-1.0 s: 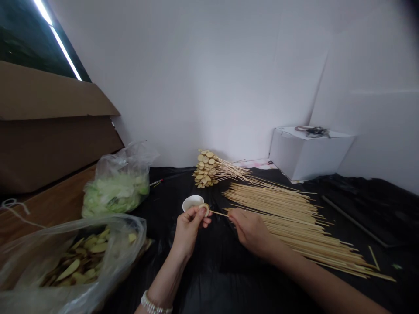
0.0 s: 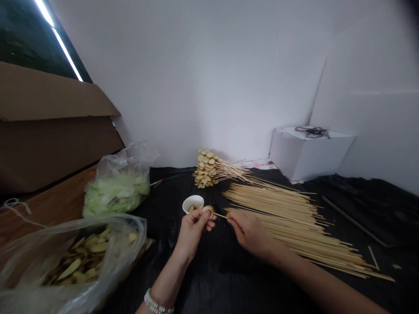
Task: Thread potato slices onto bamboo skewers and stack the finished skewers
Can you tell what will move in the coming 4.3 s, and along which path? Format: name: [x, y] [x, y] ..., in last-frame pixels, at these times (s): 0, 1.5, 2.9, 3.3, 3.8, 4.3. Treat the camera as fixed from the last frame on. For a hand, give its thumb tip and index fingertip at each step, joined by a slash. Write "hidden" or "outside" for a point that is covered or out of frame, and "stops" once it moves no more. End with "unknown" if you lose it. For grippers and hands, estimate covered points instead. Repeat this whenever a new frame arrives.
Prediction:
round potato slice: [208, 212] [220, 214] stops
white paper cup: [193, 206] [197, 213] [201, 213] stops
left hand: [215, 214]/[217, 218] [188, 212]/[193, 206] [187, 203]/[189, 202] [188, 201]/[188, 201] [192, 203]/[191, 202] [189, 202]/[188, 201]
right hand: [230, 221]/[229, 229] [230, 217]/[227, 223] [230, 219]/[229, 225] [233, 214]/[229, 218] [232, 217]/[226, 218] [232, 217]/[225, 218]

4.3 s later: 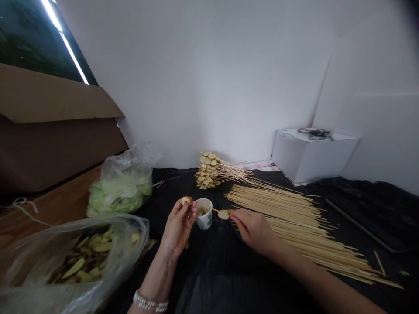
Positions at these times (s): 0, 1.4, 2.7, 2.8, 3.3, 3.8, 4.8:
round potato slice: [186, 201] [189, 202] [190, 202] [190, 203] [192, 203] [193, 204] [196, 204]
left hand: [191, 202]/[190, 201] [193, 203]/[192, 202] [194, 204]/[194, 203] [195, 204]/[195, 203] [197, 205]/[197, 204] [199, 205]/[200, 207] [202, 207]/[203, 208]
right hand: [234, 218]/[227, 219] [235, 218]/[229, 221] [234, 219]/[228, 221] [234, 219]/[228, 221] [234, 220]/[229, 225] [235, 220]/[230, 226] [231, 220]/[230, 230]

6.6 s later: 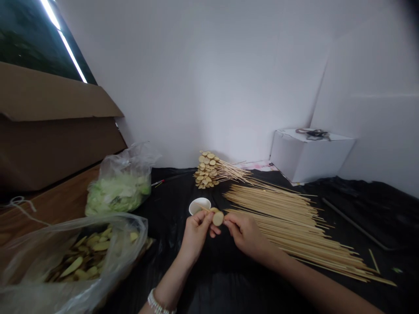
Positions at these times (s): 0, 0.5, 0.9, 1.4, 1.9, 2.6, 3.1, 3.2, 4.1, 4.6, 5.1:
bamboo skewer: [225, 222] [225, 219] [222, 225] [220, 228] [224, 222] [228, 205] [222, 216] [222, 217] [220, 220] [227, 217] [228, 217]
round potato slice: [218, 218] [218, 218] [215, 224] [214, 230] [218, 219] [214, 218] [186, 201] [186, 201] hidden hidden [166, 224]
round potato slice: [213, 212] [213, 212] [211, 212] [208, 212] [205, 212] [216, 197] [208, 209] [206, 211] [205, 211] [219, 214] [220, 213]
left hand: [215, 212]/[218, 221] [213, 211]/[217, 219] [213, 213]/[216, 219] [209, 209]/[208, 225] [219, 216]/[215, 218] [216, 218]/[214, 216] [190, 202]/[188, 200] [190, 202]/[189, 200] [212, 215]/[208, 219] [205, 207]/[214, 216] [158, 211]/[165, 205]
right hand: [226, 222]/[225, 232] [226, 221]/[224, 230] [225, 227]/[219, 234] [222, 230]/[219, 240] [226, 223]/[220, 229] [233, 210]/[230, 217] [229, 219]/[225, 226] [228, 221]/[224, 227] [226, 224]/[222, 231] [228, 219]/[224, 226] [228, 218]/[226, 225]

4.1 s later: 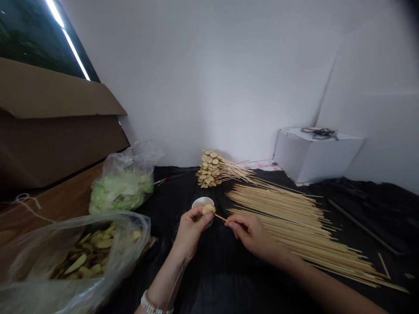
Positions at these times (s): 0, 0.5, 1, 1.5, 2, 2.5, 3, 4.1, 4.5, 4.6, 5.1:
bamboo skewer: [225, 220] [232, 217] [232, 217] [232, 216] [236, 211] [235, 215] [231, 225] [231, 227] stops
round potato slice: hidden hidden [169, 222] [176, 213] [183, 203] [183, 198] [187, 198] [192, 204] stops
round potato slice: [209, 210] [223, 213] [224, 213] [225, 213] [230, 208] [229, 214] [222, 222] stops
left hand: [216, 215]/[212, 219] [210, 206]/[218, 216] [161, 209]/[168, 204] [179, 218]/[180, 196] [187, 200]/[180, 197] [187, 199]/[181, 194] [189, 198]/[187, 199] [194, 203]/[191, 204] stops
right hand: [230, 224]/[226, 231] [233, 219]/[228, 226] [233, 218]/[230, 226] [234, 218]/[230, 225] [245, 219]/[234, 212] [241, 222]/[230, 215] [236, 229]/[226, 229] [233, 228]/[229, 237] [232, 228]/[231, 239] stops

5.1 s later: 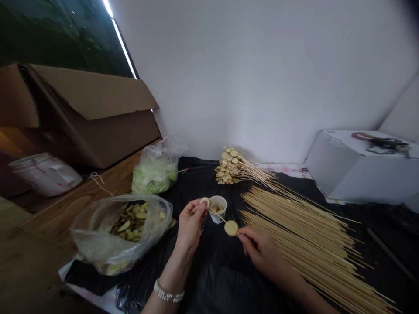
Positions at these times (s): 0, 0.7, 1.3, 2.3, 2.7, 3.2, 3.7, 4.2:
left hand: [207, 203]/[204, 202] [208, 202]/[206, 201] [207, 203]/[207, 201] [210, 205]/[208, 206] [210, 204]/[211, 206] [212, 206]/[212, 207] [213, 207]/[214, 208] [216, 208]/[216, 210]

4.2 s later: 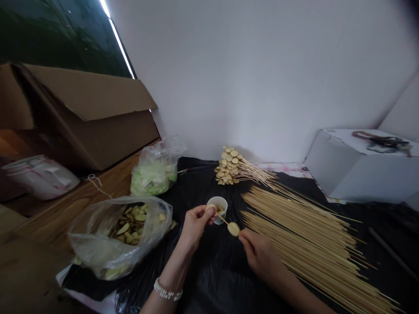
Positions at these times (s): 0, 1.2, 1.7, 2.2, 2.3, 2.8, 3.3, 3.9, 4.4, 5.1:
bamboo skewer: [240, 235] [238, 236] [239, 236] [238, 236] [238, 237] [240, 231] [247, 224] stops
round potato slice: [211, 209] [212, 211] [214, 211] [216, 212] [215, 212] [225, 214] [232, 205] stops
round potato slice: [234, 229] [232, 230] [232, 230] [231, 229] [231, 230] [234, 224] [241, 216] stops
left hand: [216, 209]/[217, 211] [213, 208]/[216, 217] [217, 207]/[219, 217] [219, 209]/[221, 219] [218, 209]/[220, 219] [228, 213]/[228, 225] [205, 202]/[209, 210] [215, 209]/[223, 204] [220, 207]/[224, 209] [218, 201]/[218, 201]
right hand: [241, 237]/[239, 247] [240, 235]/[238, 246] [239, 236]/[238, 246] [238, 235]/[236, 245] [238, 236]/[236, 246] [240, 231]/[241, 244] [247, 224]/[243, 231] stops

